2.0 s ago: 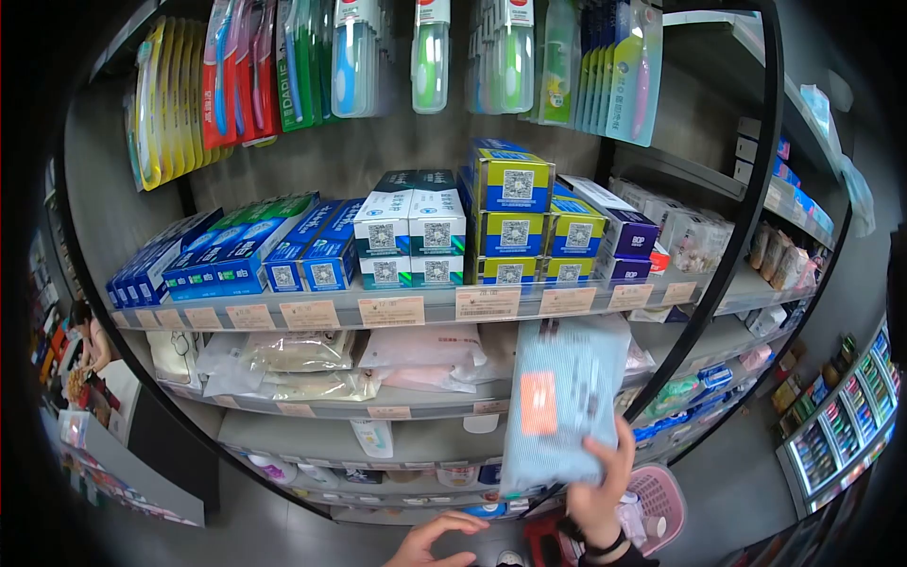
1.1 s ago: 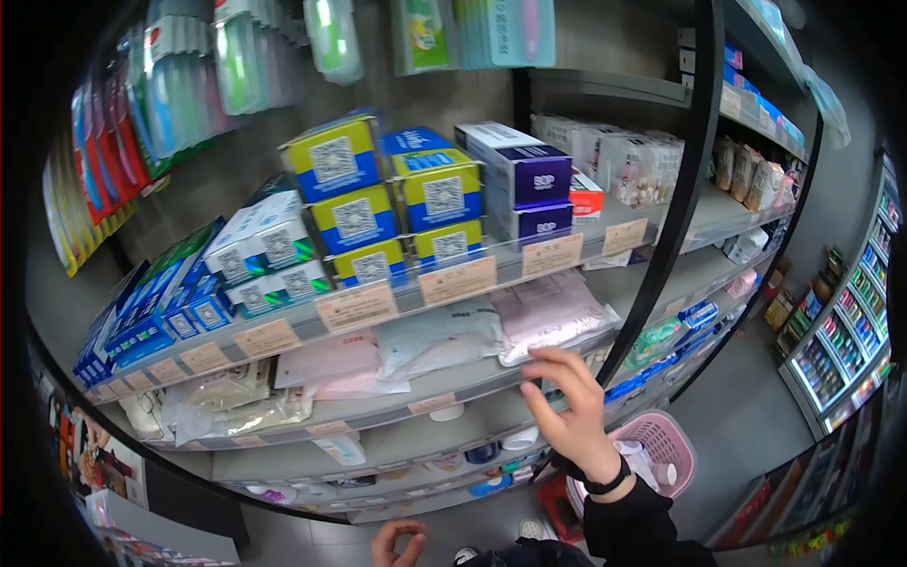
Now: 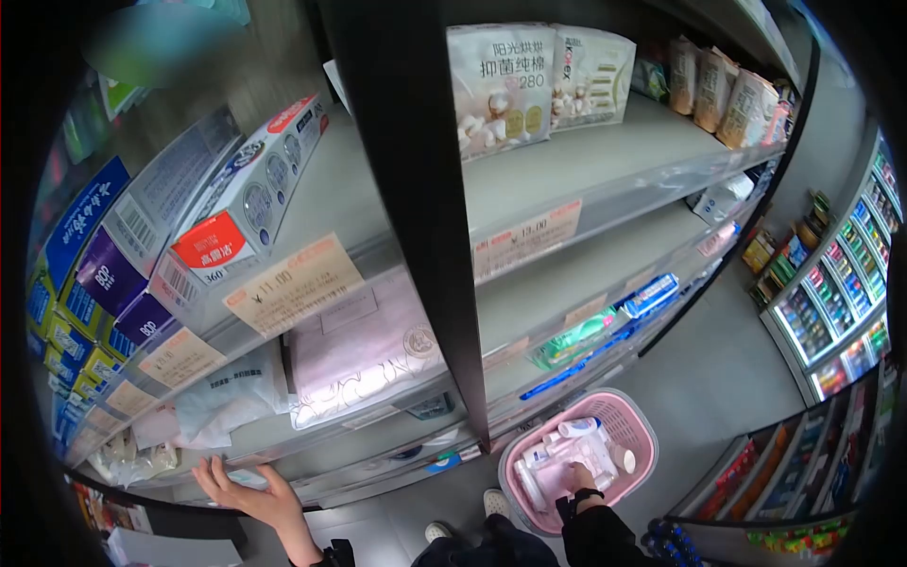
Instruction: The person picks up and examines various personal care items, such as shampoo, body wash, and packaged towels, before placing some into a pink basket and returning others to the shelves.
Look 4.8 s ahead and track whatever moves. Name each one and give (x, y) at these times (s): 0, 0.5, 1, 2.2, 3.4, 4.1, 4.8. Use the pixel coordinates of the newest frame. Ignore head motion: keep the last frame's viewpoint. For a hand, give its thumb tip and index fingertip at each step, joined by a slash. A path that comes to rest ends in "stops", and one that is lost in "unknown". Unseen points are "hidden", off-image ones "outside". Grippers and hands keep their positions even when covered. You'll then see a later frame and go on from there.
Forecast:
pink packaged towel: (570, 469) (564, 463) (574, 470) (305, 551) (273, 557) (306, 552) (399, 561)
left hand: (248, 467)/(210, 458) (255, 472)/(212, 460) (257, 478)/(212, 462) outside/(265, 564) outside/(221, 559) outside outside/(280, 562)
right hand: (563, 475)/(566, 470) (553, 462)/(551, 452) (572, 467)/(573, 460) (332, 550)/(329, 522) outside outside outside

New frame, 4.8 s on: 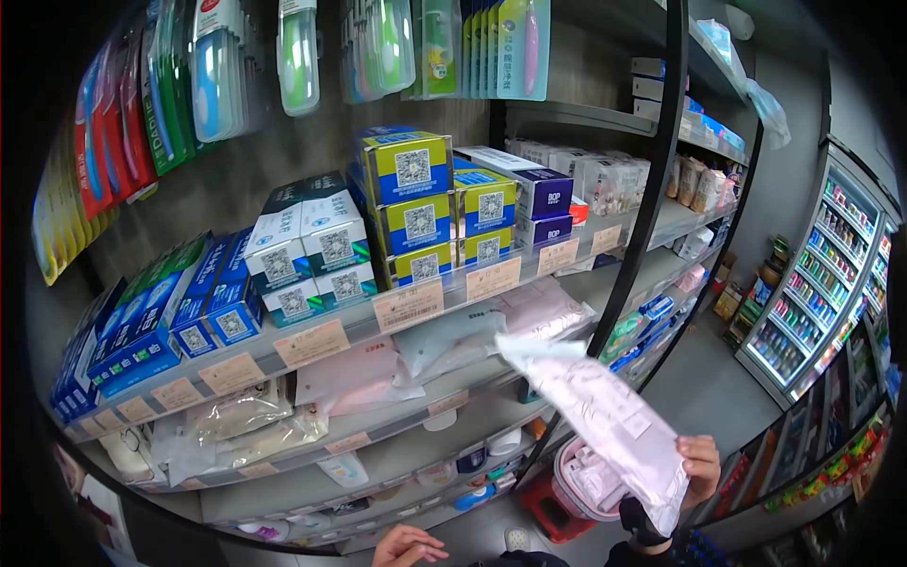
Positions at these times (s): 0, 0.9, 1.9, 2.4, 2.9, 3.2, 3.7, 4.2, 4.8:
pink packaged towel: (607, 418) (527, 307) stops
pink packaged towel: (595, 479) (595, 479) (595, 479) (595, 479) (614, 462) (604, 453) (545, 457) (532, 464) (636, 403)
left hand: (427, 548)/(430, 537) (465, 533)/(463, 524) (513, 490)/(514, 489) (523, 492)/(525, 488) (529, 485)/(530, 480) (564, 486)/(554, 470) (525, 506)/(513, 485) (536, 526)/(520, 482) (502, 534)/(506, 519)
right hand: (675, 461)/(682, 466) (581, 319)/(569, 305) (602, 458)/(608, 450) (582, 475)/(574, 464) (596, 461)/(597, 458) (608, 436)/(605, 429) (580, 486)/(574, 466) (567, 518)/(558, 491) (709, 421)/(718, 419)

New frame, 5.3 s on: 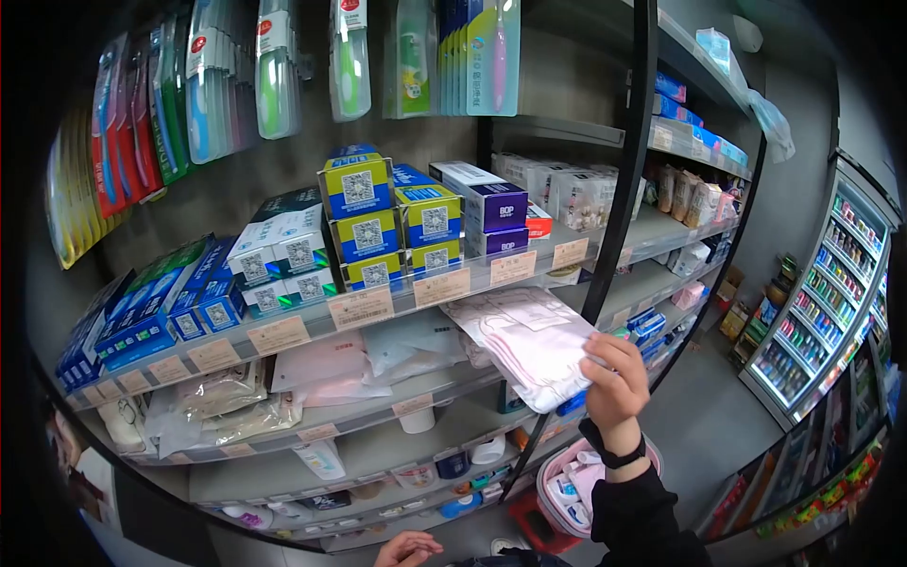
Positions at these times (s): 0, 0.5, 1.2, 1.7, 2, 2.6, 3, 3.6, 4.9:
pink packaged towel: (527, 340) (505, 316) (519, 310) stops
pink packaged towel: (585, 479) (585, 479) (585, 479) (585, 479) (585, 479) (596, 485) (615, 474) (591, 450) (510, 306)
left hand: (430, 553)/(430, 537) (425, 563)/(426, 549) (407, 550)/(410, 542) (410, 489)/(390, 453) (414, 487)/(387, 452) (423, 485)/(393, 451) (419, 486)/(390, 451) (410, 486)/(384, 455) (411, 489)/(387, 459)
right hand: (587, 360)/(587, 359) (534, 325)/(529, 324) (597, 457)/(597, 451) (602, 494)/(607, 487) (575, 494)/(577, 489) (594, 492)/(582, 490) (620, 478)/(619, 476) (646, 451)/(626, 419) (526, 327)/(527, 317)

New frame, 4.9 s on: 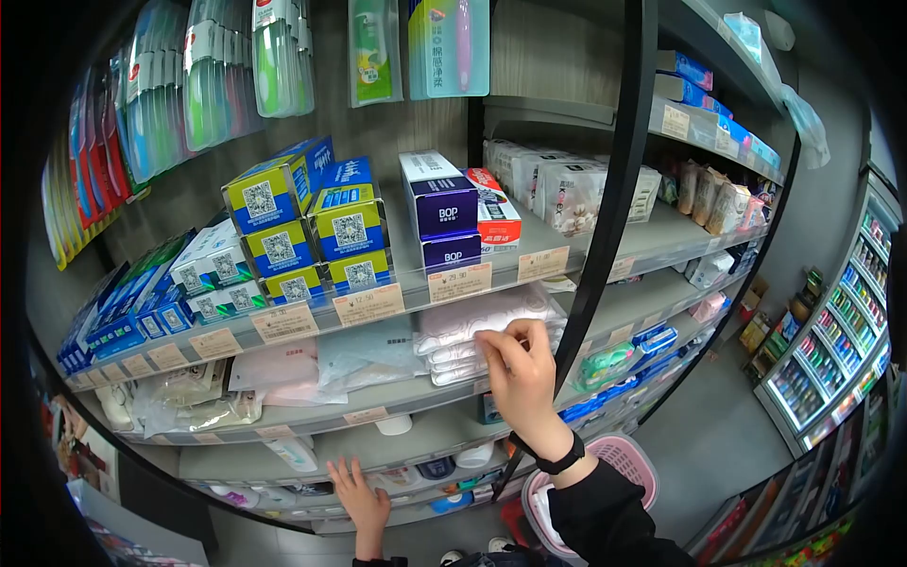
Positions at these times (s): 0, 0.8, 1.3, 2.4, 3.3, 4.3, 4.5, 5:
large white body wash pump bottle: (567, 491) (567, 491) (567, 491) (558, 497) (580, 492) (445, 521) (463, 523) (476, 480)
left hand: (378, 492)/(355, 460) (379, 490)/(360, 455) (385, 484)/(363, 450) (392, 485)/(364, 454) (405, 497)/(392, 467) (443, 563)/(429, 517) (456, 556)/(447, 517) (474, 493)/(466, 478)
right hand: (488, 347)/(489, 337) (599, 413)/(600, 408) (572, 501)/(574, 497) (567, 494)/(566, 491) (584, 492)/(584, 480) (446, 532)/(446, 502) (465, 520)/(464, 506) (487, 483)/(491, 480)

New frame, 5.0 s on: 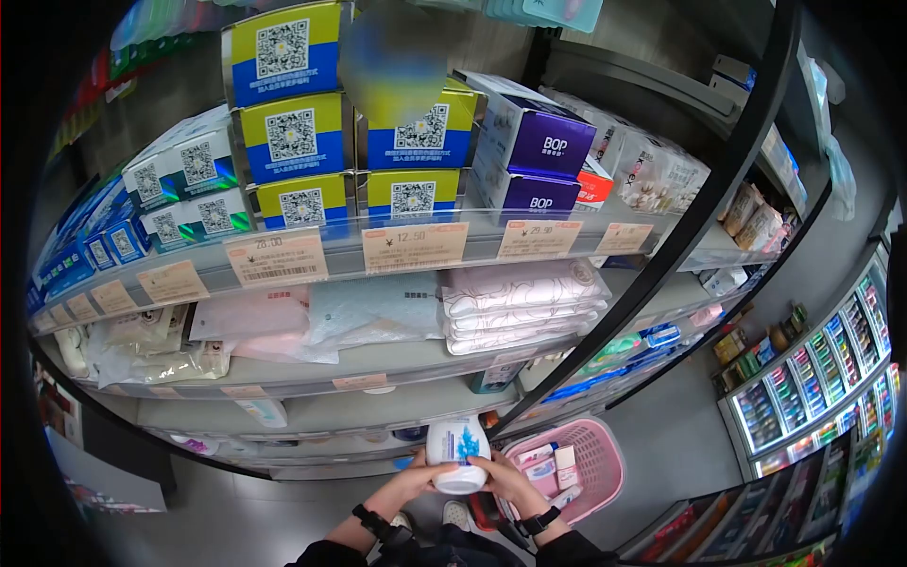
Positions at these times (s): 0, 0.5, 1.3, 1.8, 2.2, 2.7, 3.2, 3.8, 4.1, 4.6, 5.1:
large white body wash pump bottle: (458, 452) (461, 426) (449, 425) stops
left hand: (456, 467)/(446, 448) (453, 443)/(443, 437) (377, 503)/(379, 491) (384, 478)/(387, 469) (381, 454)/(381, 454) (366, 482)/(366, 482) (331, 539)/(329, 536) (326, 566)/(323, 564) outside/(327, 565) (330, 563)/(328, 560) (343, 536)/(342, 529)
right hand: (470, 457)/(472, 453) (464, 424)/(470, 419) (456, 400)/(454, 397) (472, 418)/(471, 419) (512, 469)/(509, 471) (453, 435)/(451, 428) (433, 408)/(432, 402) (435, 405)/(432, 402) (432, 399)/(428, 396) (447, 387)/(442, 386) (493, 408)/(487, 405)

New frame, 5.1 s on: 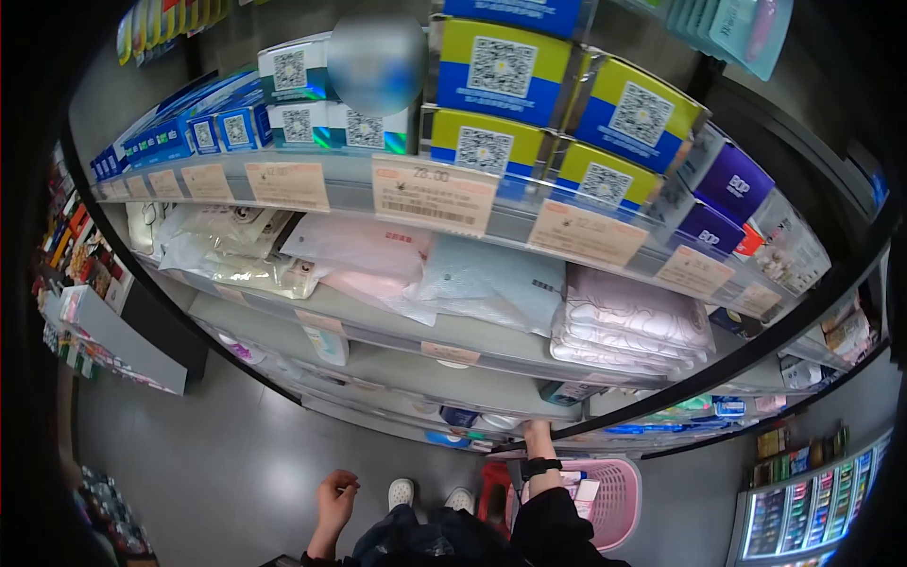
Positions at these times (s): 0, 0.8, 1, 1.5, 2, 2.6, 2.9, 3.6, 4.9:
white and pink shampoo bottle: hidden hidden hidden hidden (528, 495) (528, 495) (523, 489) (554, 505) (411, 406)
left hand: (352, 487)/(354, 480) (383, 474)/(384, 467) (381, 475)/(383, 467) (398, 466)/(399, 460) (448, 404)/(464, 406) (453, 399)/(463, 398) (446, 440)/(458, 441) (483, 476)/(490, 470) (421, 423)/(414, 389)
right hand: (544, 418)/(540, 413) (542, 407)/(543, 408) (545, 408)/(541, 412) (536, 451)/(528, 451) (584, 520)/(578, 517) (563, 512)/(560, 515) (505, 502)/(513, 503) (560, 519)/(555, 513) (475, 521)/(480, 513)

